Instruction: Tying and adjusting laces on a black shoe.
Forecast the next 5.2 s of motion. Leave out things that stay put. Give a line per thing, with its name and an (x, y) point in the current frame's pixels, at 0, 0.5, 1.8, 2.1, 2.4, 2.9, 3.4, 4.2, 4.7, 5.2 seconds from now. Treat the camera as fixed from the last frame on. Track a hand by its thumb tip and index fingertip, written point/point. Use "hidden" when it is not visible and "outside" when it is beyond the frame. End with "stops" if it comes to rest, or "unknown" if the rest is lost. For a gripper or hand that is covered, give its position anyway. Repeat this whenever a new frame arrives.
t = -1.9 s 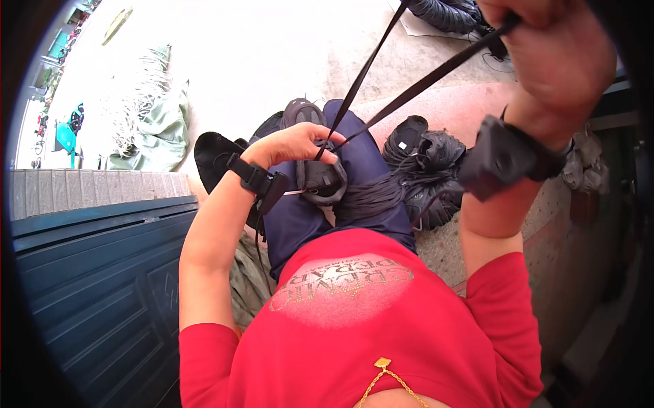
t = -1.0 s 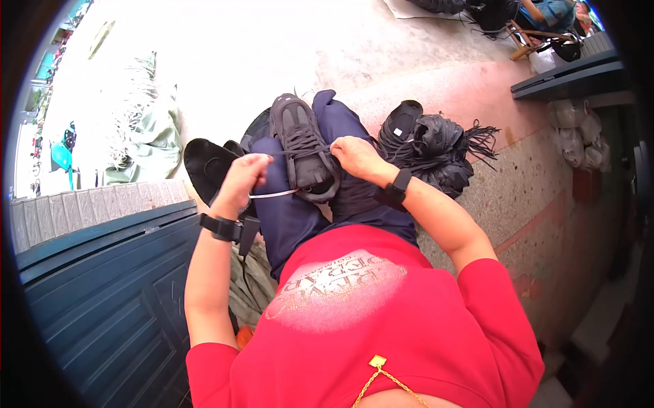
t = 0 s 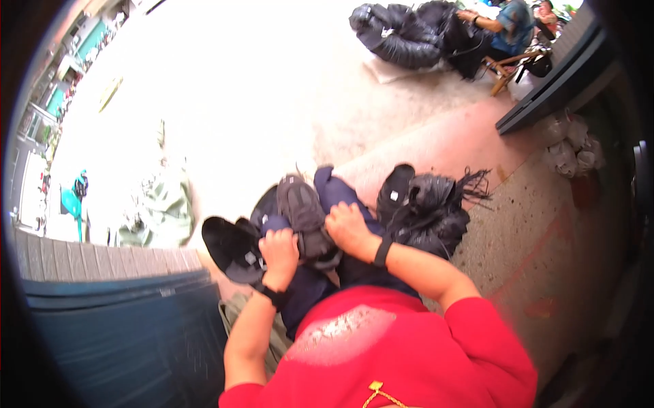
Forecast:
black shoelace: (307, 224) (312, 225) (363, 196) (333, 216) (347, 215) (342, 216) (356, 208) (308, 221) (309, 218) (347, 221)
left hand: (297, 237)/(291, 239) (305, 239)/(300, 235) (291, 227)/(294, 221) (305, 220)/(302, 217) (323, 224)/(318, 222) (319, 211)/(318, 209) (294, 228)/(297, 223) (289, 237)/(288, 231) (291, 238)/(292, 235) (297, 226)/(297, 221)
right hand: (329, 228)/(334, 226) (333, 228)/(333, 225) (464, 88)/(448, 84) (346, 197)/(347, 194) (373, 163)/(362, 161) (348, 141)/(321, 145) (408, 107)/(375, 105) (309, 239)/(309, 236) (308, 245)/(308, 237) (422, 92)/(446, 129)

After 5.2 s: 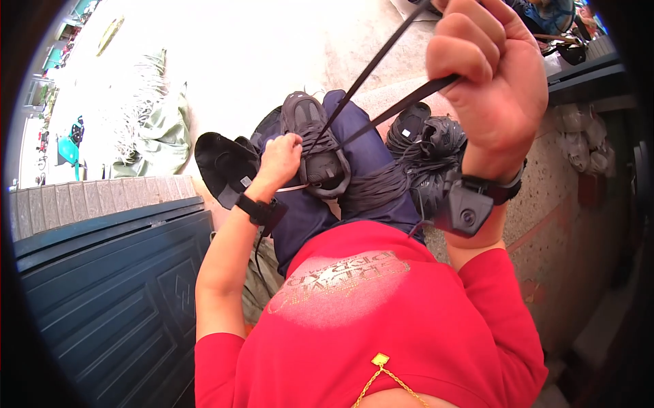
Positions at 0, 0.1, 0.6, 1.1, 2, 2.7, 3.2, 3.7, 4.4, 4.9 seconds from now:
black shoe upper: (315, 145) (317, 145) (316, 145) (318, 142) (315, 143) (312, 144) (309, 140) (307, 139) (297, 137) (297, 137)
black shoelace: (373, 122) (372, 121) (303, 133) (316, 150) (315, 149) (313, 149) (312, 146) (312, 143) (316, 147) (307, 142)
black shoe upper: (225, 167) (225, 167) (225, 167) (225, 167) (225, 167) (225, 167) (225, 167) (225, 167) (229, 172) (259, 153)
left hand: (300, 147)/(300, 142) (309, 139)/(311, 133) (234, 88)/(242, 93) (266, 147)/(272, 150) (289, 170)/(289, 170) (300, 165)/(297, 165) (305, 170)/(300, 163) (310, 167)/(309, 163) (212, 170)/(207, 179) (231, 171)/(232, 178)
right hand: outside/(508, 34) outside/(488, 27) (454, 13)/(445, 15) (347, 155)/(349, 156) (353, 160)/(353, 155) (349, 158)/(349, 156) (343, 159)/(347, 155) (337, 156)/(336, 155) (370, 136)/(370, 130) (246, 212)/(262, 200)

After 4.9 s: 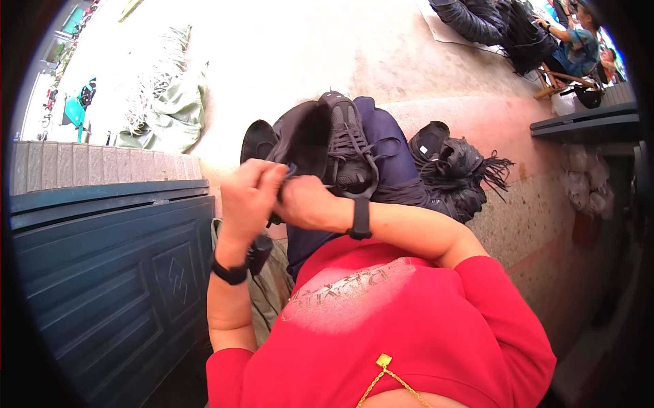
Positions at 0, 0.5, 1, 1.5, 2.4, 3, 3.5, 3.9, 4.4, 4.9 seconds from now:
black shoe upper: (301, 148) (303, 167) (289, 174) (295, 173) (358, 157) (350, 155) (343, 149) (349, 149) (355, 147) (350, 146)
left hand: (265, 162)/(263, 168) (292, 194)/(289, 181) (287, 200)/(279, 184) (268, 180)/(268, 178) (342, 214)/(344, 205) (330, 175)/(312, 166) (326, 183)/(312, 174) (328, 183)/(316, 171) (372, 186)/(372, 182) (382, 196)/(376, 191)
right hand: (270, 206)/(286, 196) (329, 177)/(332, 171) (349, 153)/(355, 153) (291, 248)/(291, 213) (368, 176)/(380, 158) (358, 176)/(368, 164) (352, 181)/(360, 167) (358, 183)/(363, 169) (414, 189)/(409, 181) (423, 183)/(417, 173)

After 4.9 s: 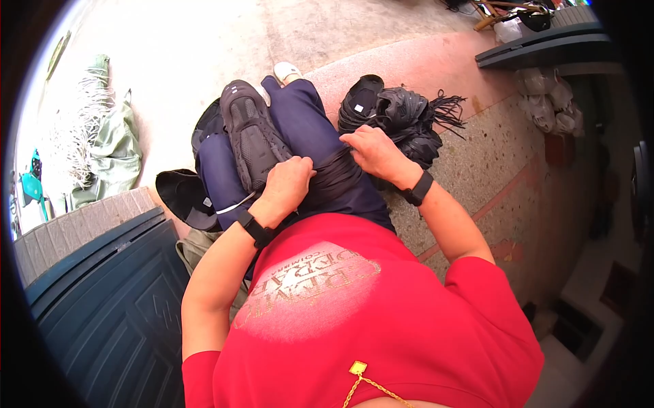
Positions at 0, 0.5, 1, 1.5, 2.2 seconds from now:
black shoe upper: (253, 138) (250, 150) (250, 150) (240, 145) (240, 142)
black shoelace: (332, 160) (322, 94) (255, 139) (248, 129) (256, 128)
left hand: (312, 175)/(305, 172) (305, 113)/(308, 124) (258, 138)/(263, 147) (239, 128)/(240, 132) (255, 146)/(246, 135)
right hand: (355, 149)/(345, 140) (345, 86)/(347, 109) (265, 137)/(261, 129) (258, 124)/(259, 127) (269, 128)/(270, 125)

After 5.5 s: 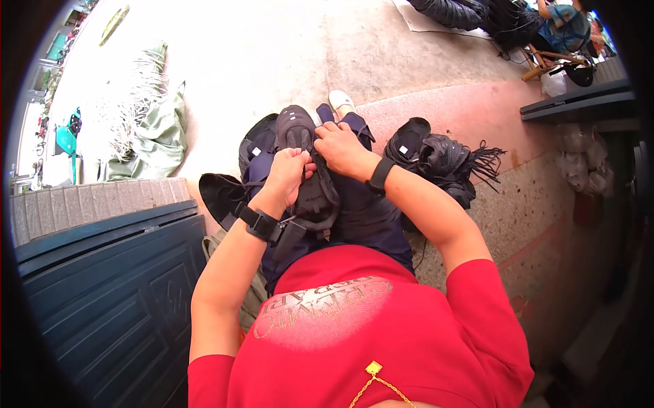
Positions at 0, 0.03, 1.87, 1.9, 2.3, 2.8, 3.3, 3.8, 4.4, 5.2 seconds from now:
black shoe upper: (309, 171) (309, 172) (300, 161) (300, 161) (304, 168) stops
black shoelace: (310, 153) (310, 154) (282, 172) (281, 171) (295, 154) (300, 149) (302, 154) (291, 158) stops
left hand: (309, 152)/(310, 154) (309, 152)/(310, 155) (257, 174)/(259, 166) (260, 176)/(260, 164) (286, 163)/(288, 166) (288, 152)/(285, 153) (290, 153)/(287, 151) (290, 168)/(291, 157) (293, 166)/(293, 157) (285, 168)/(295, 157)
right hand: (325, 152)/(324, 149) (324, 153)/(323, 150) (284, 201)/(289, 195) (284, 192)/(291, 185) (299, 150)/(307, 149) (298, 150)/(307, 150) (313, 145)/(311, 156) (298, 167)/(305, 166) stops

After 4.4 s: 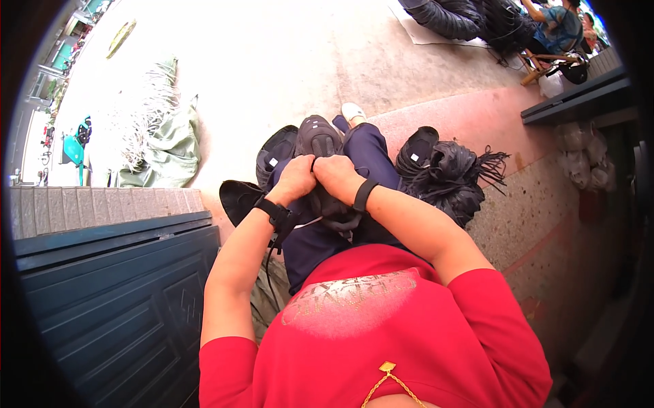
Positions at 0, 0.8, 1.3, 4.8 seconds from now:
black shoelace: (314, 163) (315, 166) (338, 183) hidden
left hand: (316, 171)/(315, 163) (309, 173)/(317, 164) (326, 188)/(329, 173) (338, 150)/(346, 136)
right hand: (323, 173)/(323, 172) (325, 173)/(326, 171) (348, 195)/(355, 195) unknown

